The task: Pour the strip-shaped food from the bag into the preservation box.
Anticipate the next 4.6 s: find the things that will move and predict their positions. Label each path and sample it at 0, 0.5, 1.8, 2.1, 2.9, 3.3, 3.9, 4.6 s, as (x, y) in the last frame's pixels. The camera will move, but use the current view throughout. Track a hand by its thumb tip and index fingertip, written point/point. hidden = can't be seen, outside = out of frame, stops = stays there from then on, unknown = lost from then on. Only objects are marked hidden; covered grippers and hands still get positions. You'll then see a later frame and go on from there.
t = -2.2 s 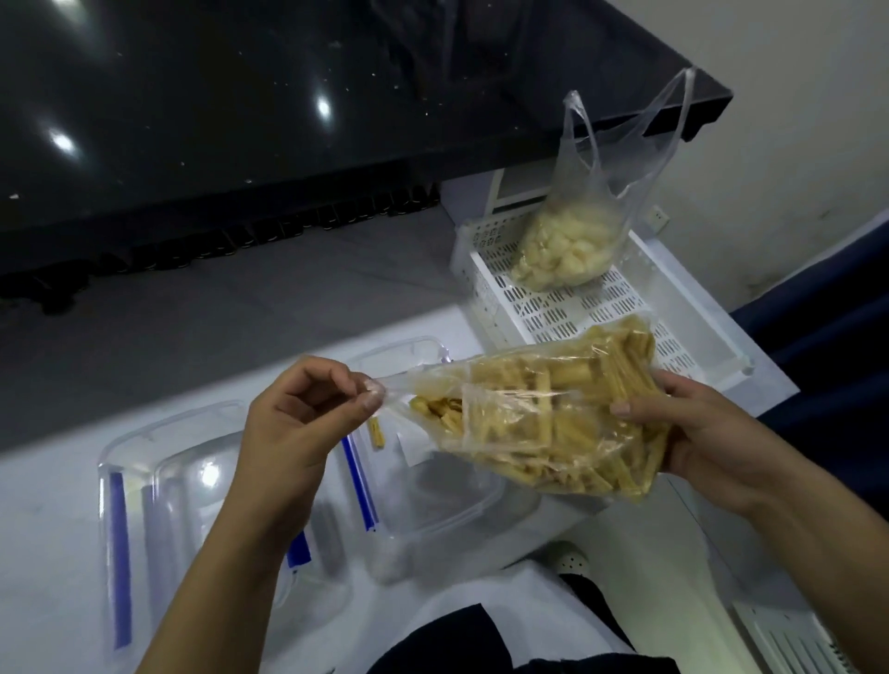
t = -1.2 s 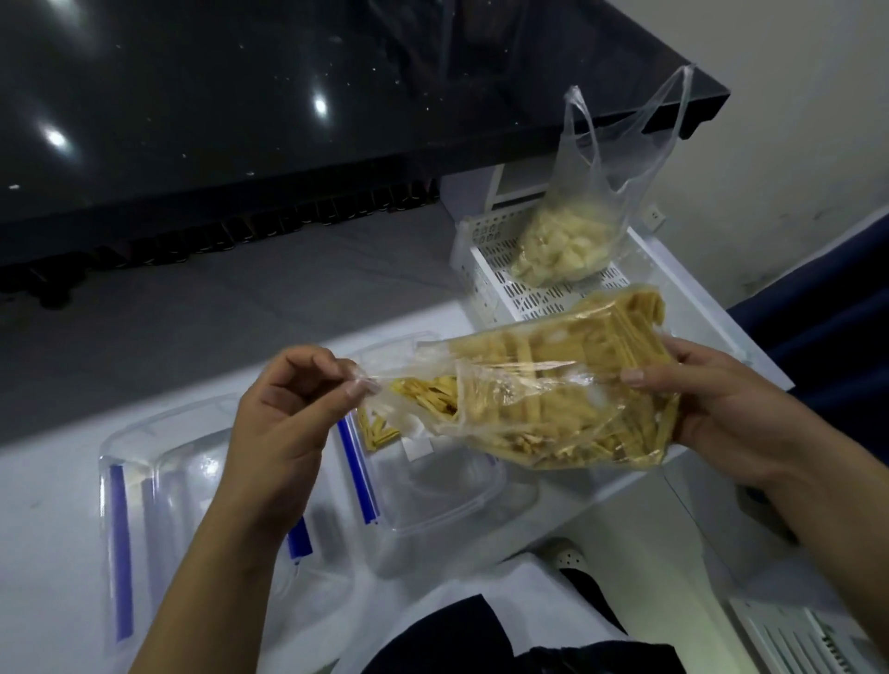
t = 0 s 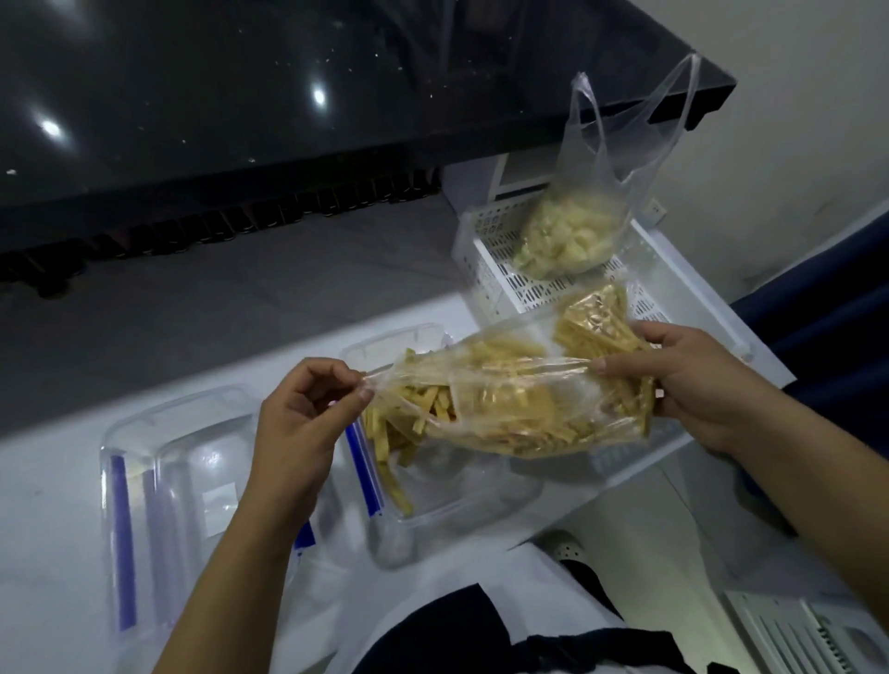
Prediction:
clear plastic bag for yellow strips: (521, 386) (520, 380) (511, 365) (506, 373) (497, 373) (493, 384) (497, 387) (482, 399)
left hand: (371, 390)/(361, 381) (367, 394)/(357, 384) (349, 384)/(334, 380) (350, 389)/(337, 389) (354, 412)/(349, 410) (354, 415)/(346, 415) (341, 416)/(331, 419) (370, 401)/(370, 371)
right hand: (597, 369)/(583, 337) (598, 368)/(583, 327) (585, 337)/(572, 309) (578, 339)/(557, 314) (554, 315)/(543, 294) (541, 342)/(518, 321) (544, 321)/(539, 309) (511, 349)/(500, 333)

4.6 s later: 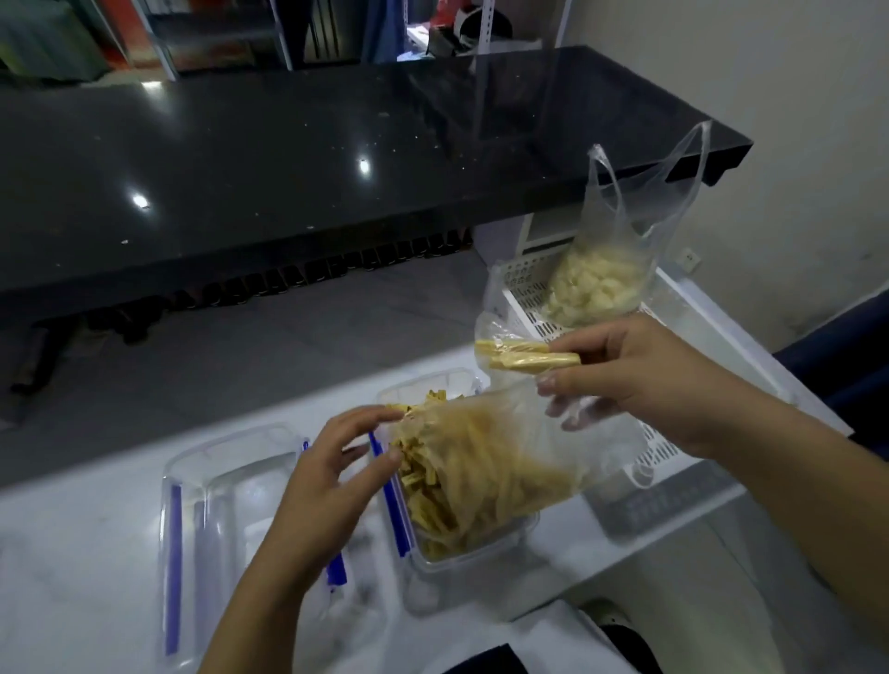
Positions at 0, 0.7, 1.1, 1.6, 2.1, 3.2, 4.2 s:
clear plastic bag for yellow strips: (511, 438) (499, 433) (491, 408) (503, 401) (498, 353) (493, 306) (502, 302)
left hand: (405, 439)/(407, 409) (441, 312)/(457, 307) (438, 321)/(446, 280) (459, 386)/(466, 368) (458, 342)/(464, 337) (456, 298)/(464, 296) (472, 391)/(477, 368)
right hand: (538, 391)/(528, 375) (588, 432)/(588, 424) (592, 394)/(577, 383) (564, 464)/(574, 418) (546, 435)/(531, 436) (524, 444)/(513, 443) (526, 452)/(527, 435)

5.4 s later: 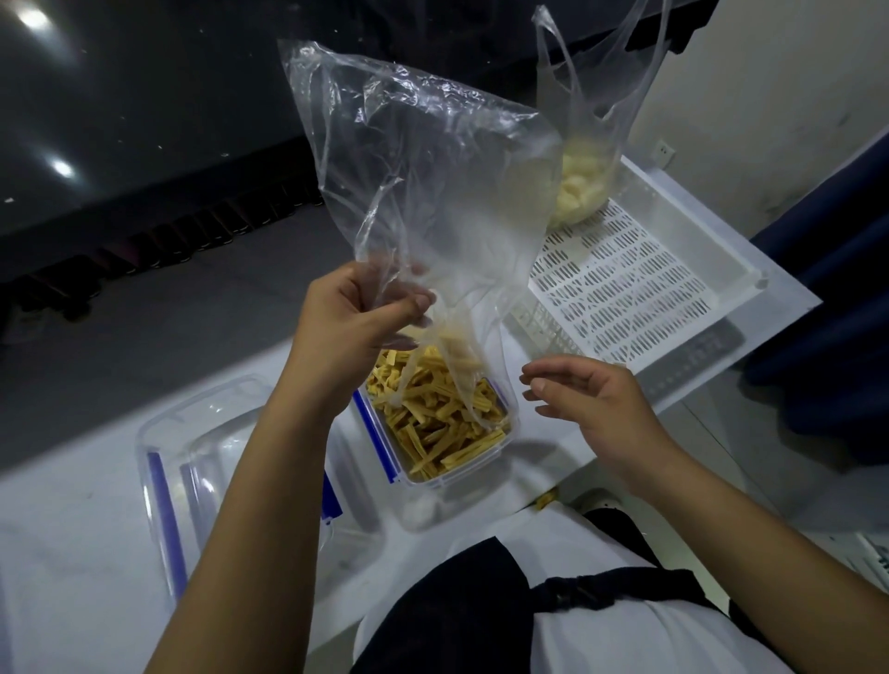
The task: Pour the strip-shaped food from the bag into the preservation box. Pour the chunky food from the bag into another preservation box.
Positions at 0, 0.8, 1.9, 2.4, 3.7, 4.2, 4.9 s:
clear plastic bag for yellow strips: (428, 208) (448, 210) (642, 274) (622, 286) (633, 285) stops
clear handled bag for pale chunks: (586, 146) (586, 146) (586, 146) (586, 146) (591, 136) (605, 191) (181, 553)
left hand: (426, 301)/(422, 274) (440, 306)/(439, 277) (563, 291)/(541, 234) (630, 296)/(597, 262) outside outside unknown
right hand: (533, 383)/(526, 368) (569, 487)/(569, 501) (709, 297)/(705, 312) (634, 293)/(618, 255) outside outside unknown

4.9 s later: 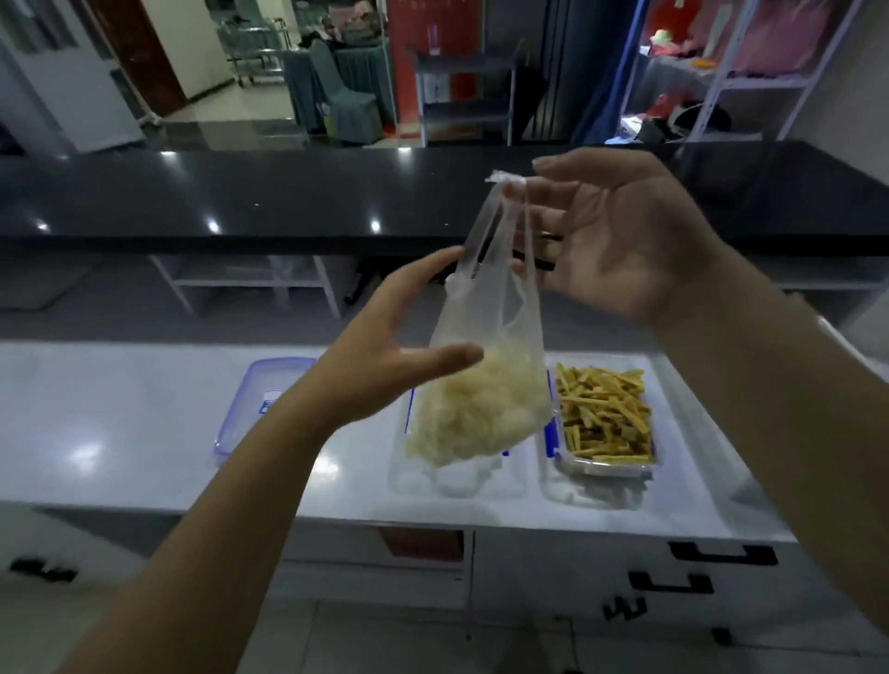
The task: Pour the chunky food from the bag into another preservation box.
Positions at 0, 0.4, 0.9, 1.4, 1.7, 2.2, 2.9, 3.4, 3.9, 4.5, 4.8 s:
clear handled bag for pale chunks: (482, 375) (354, 372) (337, 403) stops
single yellow food strip: hidden hidden hidden outside outside outside outside outside (696, 598) hidden hidden
left hand: (476, 360)/(452, 254) (374, 417)/(336, 374) (443, 482)/(402, 414) outside outside outside outside outside (695, 599)/(714, 590) (515, 449)/(521, 425) (474, 434)/(478, 403)
right hand: (524, 174)/(496, 189) (311, 264)/(317, 277) (452, 415)/(470, 367) outside outside outside outside outside (681, 629)/(701, 565) (591, 452)/(590, 406) (558, 428)/(555, 383)

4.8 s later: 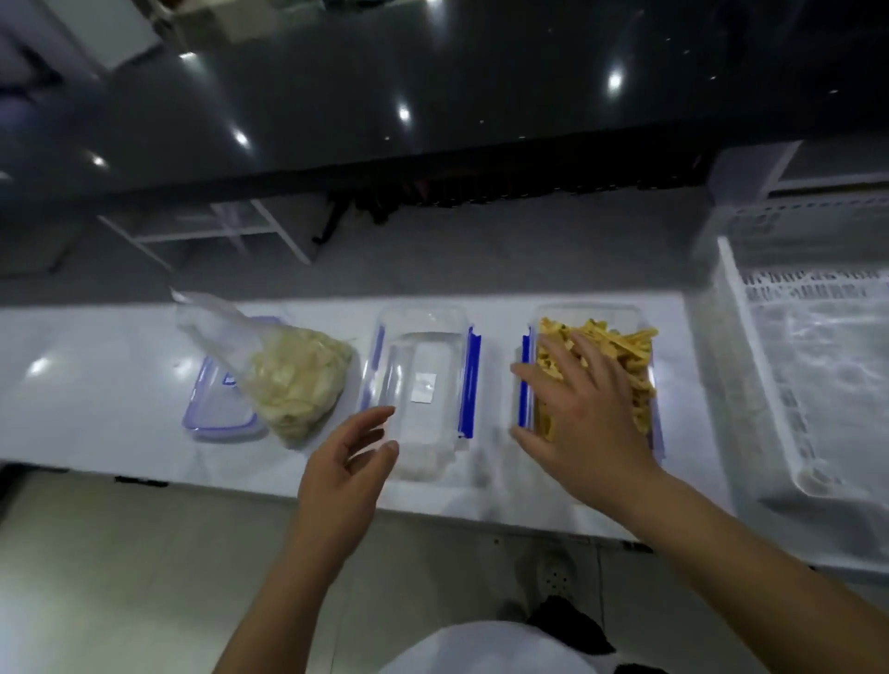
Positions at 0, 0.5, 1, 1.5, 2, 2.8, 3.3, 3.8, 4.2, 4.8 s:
clear handled bag for pale chunks: (282, 372) (282, 372) (295, 371) (389, 322) (472, 390) (493, 374) (502, 393) (503, 398) (511, 409) (505, 404)
left hand: (396, 444)/(398, 407) (179, 375)/(146, 289) (213, 282)/(225, 283) (81, 136)/(89, 110) (279, 205)/(298, 203) (378, 322)/(381, 325) (368, 312)/(368, 310) (355, 317)/(352, 307) (361, 331)/(358, 330) (367, 350)/(366, 350)
right hand: (512, 428)/(516, 366) (344, 443)/(342, 389) (325, 383)/(332, 354) (378, 349)/(355, 344) (431, 419)/(468, 394) (423, 358)/(446, 331) (457, 390)/(489, 363) (461, 400)/(495, 374) (473, 407)/(504, 382) (459, 395)/(494, 372)

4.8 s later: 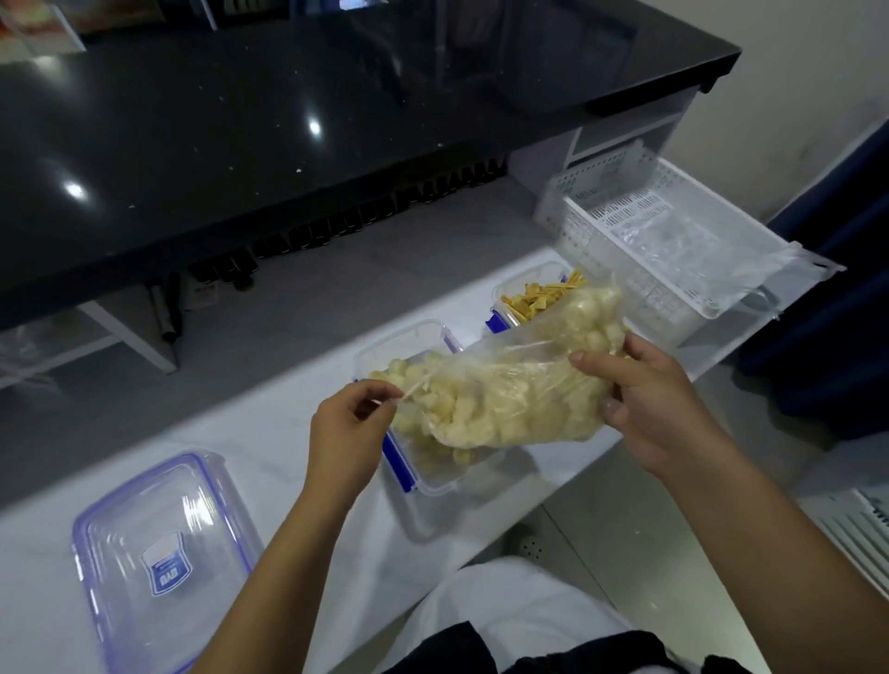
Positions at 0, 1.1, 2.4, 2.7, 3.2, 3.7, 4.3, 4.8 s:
clear handled bag for pale chunks: (511, 382) (499, 347) (458, 393) (466, 397) (460, 383) (458, 365) (437, 333) (414, 318)
left hand: (390, 399)/(403, 394) (401, 413)/(411, 401) (435, 362)/(396, 319) (463, 392)/(436, 355) (356, 350)/(361, 339) (341, 329)/(346, 321) (407, 359)/(412, 349) (367, 347)/(371, 351)
right hand: (571, 357)/(574, 327) (532, 306)/(531, 271) (459, 353)/(451, 346) (477, 360)/(469, 354) (507, 385)/(495, 338) (503, 306)/(499, 308) (474, 338)/(472, 346) (460, 348)/(454, 348)

